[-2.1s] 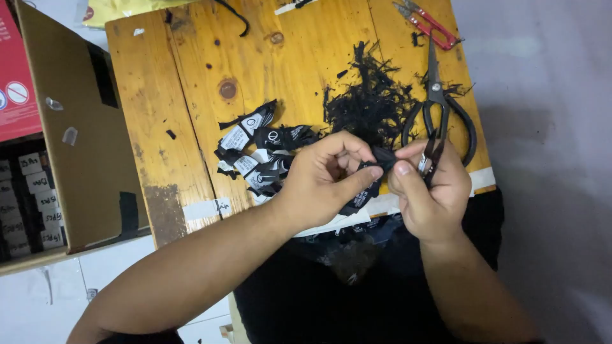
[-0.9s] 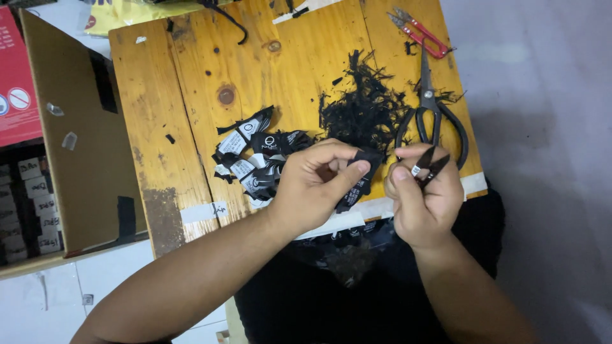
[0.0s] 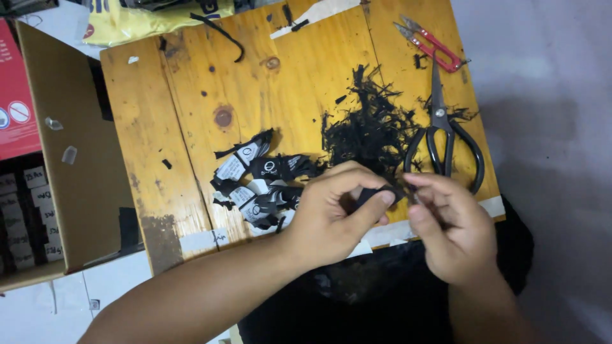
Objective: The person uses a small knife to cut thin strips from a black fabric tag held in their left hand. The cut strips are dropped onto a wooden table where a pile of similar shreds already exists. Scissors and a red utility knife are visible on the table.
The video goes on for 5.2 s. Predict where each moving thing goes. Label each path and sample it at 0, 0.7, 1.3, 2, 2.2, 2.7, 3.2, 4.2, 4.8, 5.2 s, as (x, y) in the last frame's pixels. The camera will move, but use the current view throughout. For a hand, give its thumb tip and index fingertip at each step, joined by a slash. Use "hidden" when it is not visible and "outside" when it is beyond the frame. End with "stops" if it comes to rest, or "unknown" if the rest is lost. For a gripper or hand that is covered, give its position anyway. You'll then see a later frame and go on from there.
black fabric tag with white label: (371, 196) (360, 188) (356, 191) (360, 195) (362, 197) (365, 197) (362, 196) (363, 196) (365, 200) (388, 203)
small dark metal thread snips: (406, 192) (402, 194) (402, 200) (398, 199) (399, 200) (403, 200) (403, 201) (402, 201) (402, 204) (446, 200)
left hand: (391, 198)/(394, 194) (375, 187)/(381, 186) (376, 190)/(381, 185) (381, 195)/(385, 192) (383, 196)/(386, 197) (383, 196)/(389, 197) (382, 194)/(387, 195) (383, 197)/(391, 197) (386, 199)/(392, 198) (382, 218)/(402, 231)
right hand: (413, 207)/(409, 178) (406, 206)/(401, 187) (407, 213)/(403, 196) (402, 212)/(399, 195) (403, 212)/(398, 196) (405, 211)/(399, 194) (406, 213)/(401, 196) (405, 213)/(398, 196) (404, 216)/(398, 198) (409, 208)/(407, 192)

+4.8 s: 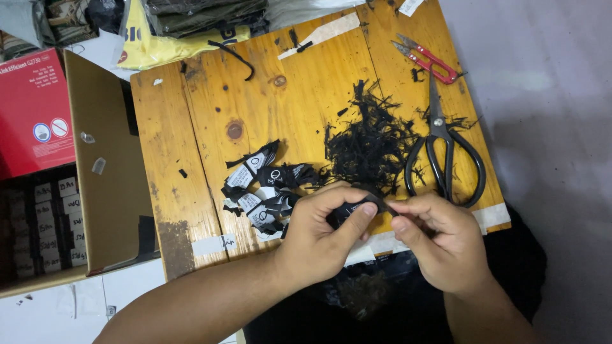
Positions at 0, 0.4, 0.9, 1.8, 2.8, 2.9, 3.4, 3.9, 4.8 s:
black fabric tag with white label: (354, 208) (376, 211) (377, 209) (376, 210) (340, 213) (321, 213) (309, 212) (304, 219) (308, 223)
small dark metal thread snips: (394, 212) (434, 206) (435, 206) (430, 194) (392, 216) (385, 211) (361, 211) (359, 220) (362, 226)
left hand: (373, 207)/(380, 206) (371, 225)/(390, 237) (385, 222)/(347, 244) (393, 229)/(389, 211) (350, 220)/(355, 226) (332, 220)/(339, 219) (318, 214)/(325, 221) (316, 223)/(324, 223) (321, 228)/(328, 229)
right hand: (395, 223)/(389, 206) (399, 216)/(397, 200) (400, 211)/(401, 210) (406, 197)/(398, 202) (396, 229)/(379, 207) (390, 223)/(377, 201) (370, 219)/(359, 209) (362, 227)/(354, 212) (362, 231)/(354, 219)

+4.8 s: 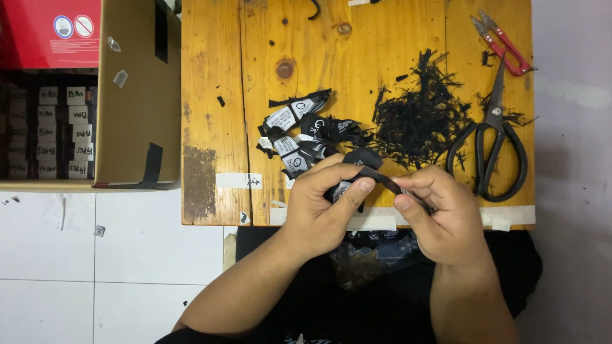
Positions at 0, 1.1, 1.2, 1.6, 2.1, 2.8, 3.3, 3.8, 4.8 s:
black fabric tag with white label: (356, 171) (357, 169) (358, 170) (364, 175) (366, 176) (365, 177) (370, 178) (373, 179) (385, 184)
small dark metal thread snips: (401, 190) (402, 190) (402, 191) (405, 193) (407, 194) (407, 195) (407, 194) (409, 196) (451, 175)
left hand: (369, 179)/(375, 181) (364, 175)/(375, 180) (369, 177)/(378, 185) (374, 181)/(383, 186) (375, 181)/(383, 188) (375, 181)/(386, 189) (378, 185)/(387, 194) (380, 186)/(387, 196) (372, 203)/(405, 192)
right hand: (399, 195)/(393, 182) (401, 194)/(392, 183) (399, 196)/(391, 185) (401, 197)/(393, 188) (400, 196)/(390, 185) (402, 197)/(395, 179) (401, 196)/(397, 185) (400, 198)/(397, 189) (423, 172)/(432, 153)

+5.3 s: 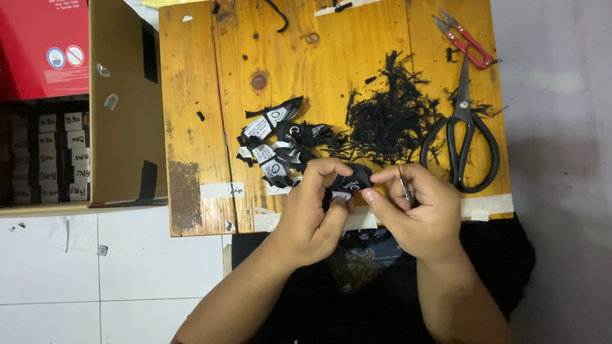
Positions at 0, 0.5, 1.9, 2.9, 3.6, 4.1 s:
black fabric tag with white label: (348, 182) (350, 184) (322, 168) (324, 175) stops
small dark metal thread snips: (406, 188) (400, 189) (366, 185) stops
left hand: (334, 199)/(345, 173) (342, 197)/(355, 181) (333, 173)/(339, 178) (342, 179)/(346, 183) stops
right hand: (367, 188)/(374, 176) (365, 192)/(371, 184) (370, 192)/(359, 188) (370, 193)/(362, 191) stops

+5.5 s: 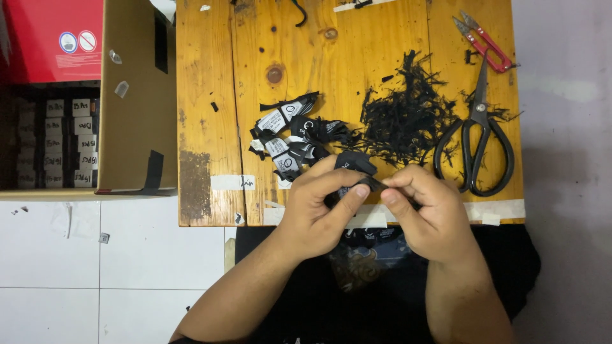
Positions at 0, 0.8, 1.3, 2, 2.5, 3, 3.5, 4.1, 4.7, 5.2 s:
black fabric tag with white label: (350, 174) (355, 180) (356, 180) (365, 183) (359, 176) (357, 179) (355, 180) (342, 169) stops
small dark metal thread snips: (385, 188) (412, 188) (409, 188) (419, 182) (430, 183) (412, 192) (424, 187) (391, 180) (380, 185) (383, 184)
left hand: (362, 184)/(370, 189) (373, 204)/(373, 211) (377, 207)/(363, 212) (361, 190)/(369, 169) (360, 181)/(364, 168) (365, 183)/(366, 179) (367, 174)/(361, 181) (342, 163)/(344, 174) (343, 174)/(352, 174) (346, 175)/(352, 175)
right hand: (387, 189)/(377, 189) (381, 184)/(380, 178) (382, 187)/(381, 181) (388, 183)/(387, 179) (400, 188)/(401, 172) (377, 200)/(379, 184) (392, 192)/(390, 186) (401, 189)/(391, 179) (391, 192)/(380, 186) (389, 191)/(381, 185)

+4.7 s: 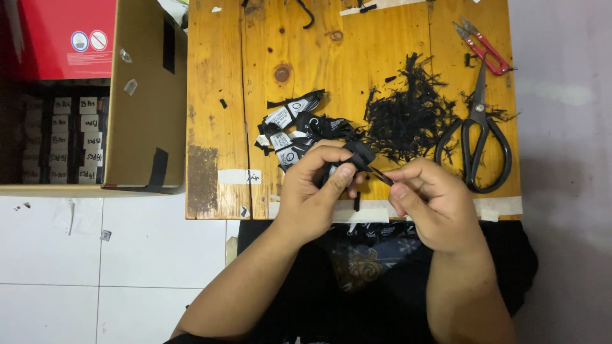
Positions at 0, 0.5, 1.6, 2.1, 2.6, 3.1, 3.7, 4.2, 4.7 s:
black fabric tag with white label: (348, 161) (352, 162) (353, 163) (355, 164) (360, 167) (361, 169) (361, 173) stops
small dark metal thread snips: (384, 178) (387, 177) (387, 178) (388, 178) (390, 179) (389, 179) (419, 173) (421, 183) (419, 182)
left hand: (350, 166)/(358, 166) (352, 166)/(358, 167) (355, 168)/(361, 168) (357, 169)/(363, 170) (360, 170)/(366, 170) (366, 173)/(373, 168) (368, 177)/(377, 175) (363, 187)/(372, 196) (354, 188)/(360, 162)
right hand: (395, 185)/(384, 179) (393, 183)/(386, 178) (394, 185)/(387, 179) (394, 185)/(387, 180) (396, 183)/(388, 178) (396, 184)/(386, 181) (423, 177)/(410, 166) (387, 181)/(388, 171) (385, 180)/(389, 172)

